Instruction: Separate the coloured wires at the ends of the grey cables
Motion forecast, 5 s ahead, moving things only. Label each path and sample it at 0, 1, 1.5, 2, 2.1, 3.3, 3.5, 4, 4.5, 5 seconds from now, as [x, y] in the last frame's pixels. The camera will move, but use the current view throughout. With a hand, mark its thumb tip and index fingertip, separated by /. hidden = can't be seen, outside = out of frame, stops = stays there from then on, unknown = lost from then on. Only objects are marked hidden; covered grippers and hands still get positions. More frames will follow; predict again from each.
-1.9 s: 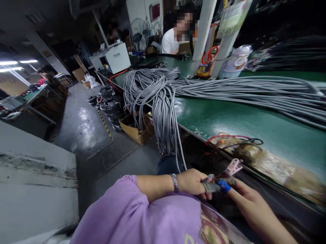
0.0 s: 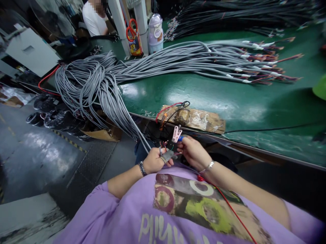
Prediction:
grey cable with coloured wire ends: [164, 152] [162, 148] [160, 151] [172, 156] [171, 158] [152, 146] [161, 151] [174, 156] [172, 154] [169, 153]
left hand: [175, 152]/[172, 163] [177, 146]/[175, 156] [173, 149]/[172, 160] [177, 159]/[177, 159] [176, 161]/[177, 161] [156, 146]/[163, 151] [166, 151]/[167, 158] [185, 162]/[181, 158] [183, 157]/[178, 165] [177, 154]/[173, 163]
right hand: [176, 138]/[182, 141] [183, 125]/[175, 135] [187, 127]/[179, 137] [179, 154]/[178, 151] [179, 160]/[176, 155] [170, 155]/[170, 155] [171, 155]/[169, 155] [181, 153]/[181, 155] [177, 151]/[179, 154] [179, 153]/[179, 156]

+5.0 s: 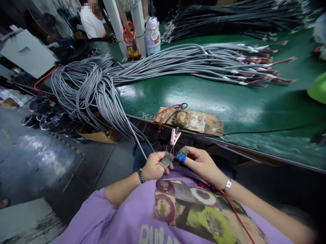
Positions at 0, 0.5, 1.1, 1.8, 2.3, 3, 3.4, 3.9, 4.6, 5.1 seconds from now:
right hand: [177, 156]/[178, 159] [172, 153]/[174, 155] [179, 134]/[174, 144] [180, 128]/[172, 136] [180, 127]/[172, 137] [177, 130]/[173, 136] [180, 127]/[172, 137] [181, 130]/[174, 139] [179, 128]/[172, 136] [181, 127]/[173, 135]

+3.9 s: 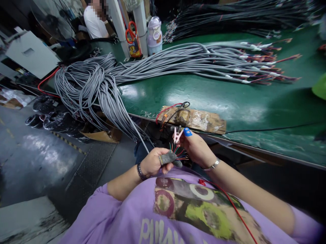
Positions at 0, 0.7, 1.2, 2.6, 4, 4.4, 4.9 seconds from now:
left hand: [176, 154]/[173, 163] [177, 152]/[176, 158] [175, 153]/[175, 161] [177, 150]/[174, 158] [178, 151]/[175, 161] [177, 149]/[177, 157] [178, 151]/[176, 160]

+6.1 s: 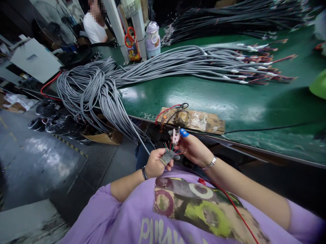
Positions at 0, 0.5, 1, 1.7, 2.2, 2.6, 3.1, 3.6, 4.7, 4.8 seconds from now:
left hand: [174, 152]/[172, 162] [176, 150]/[175, 158] [177, 149]/[176, 159] [176, 150]/[175, 160] [177, 154]/[173, 164] [179, 159]/[173, 166] [179, 158]/[173, 165] [172, 151]/[170, 162] [176, 150]/[174, 161] [177, 149]/[174, 160]
right hand: [179, 130]/[175, 136] [179, 131]/[177, 138] [179, 132]/[175, 135] [180, 131]/[175, 137] [182, 134]/[175, 142] [176, 153]/[179, 153] [172, 152]/[178, 153] [173, 150]/[176, 151] [179, 132]/[176, 143] [181, 129]/[175, 142]

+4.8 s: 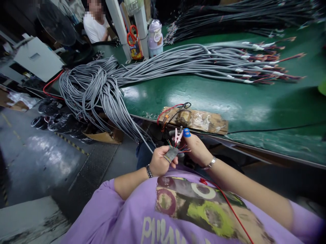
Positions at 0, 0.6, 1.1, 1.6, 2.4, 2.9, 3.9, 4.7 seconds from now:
grey cable with coloured wire ends: [172, 151] [171, 154] [174, 159] [172, 154] [167, 156] [171, 149] stops
left hand: [179, 149]/[176, 159] [177, 152]/[174, 163] [187, 164]/[178, 168] [182, 156]/[179, 167] [174, 158]/[172, 169] [177, 148]/[179, 156] [177, 154]/[176, 161] [178, 151]/[174, 163]
right hand: [183, 129]/[176, 142] [187, 132]/[175, 144] [174, 157]/[178, 158] [176, 152]/[180, 154] [185, 149]/[185, 157] [183, 127]/[176, 135] [182, 131]/[177, 138] [184, 126]/[175, 134]

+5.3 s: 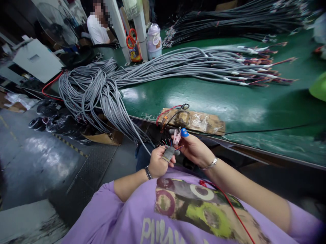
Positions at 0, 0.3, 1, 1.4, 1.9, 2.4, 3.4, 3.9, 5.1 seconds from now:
grey cable with coloured wire ends: [169, 150] [170, 150] [168, 156] [169, 156] [169, 156] [169, 153] [171, 152] stops
left hand: [177, 150]/[174, 159] [178, 150]/[175, 158] [177, 158]/[171, 167] [179, 159]/[172, 167] [179, 158]/[171, 166] [177, 157]/[172, 163] [177, 151]/[179, 159] [176, 149]/[177, 159] [174, 149]/[175, 156]
right hand: [182, 130]/[175, 136] [181, 130]/[175, 135] [173, 153]/[172, 150] [171, 155]/[176, 153] [171, 155]/[176, 154] [171, 149]/[173, 151] [179, 130]/[177, 140] [181, 131]/[177, 140] [183, 129]/[174, 136]

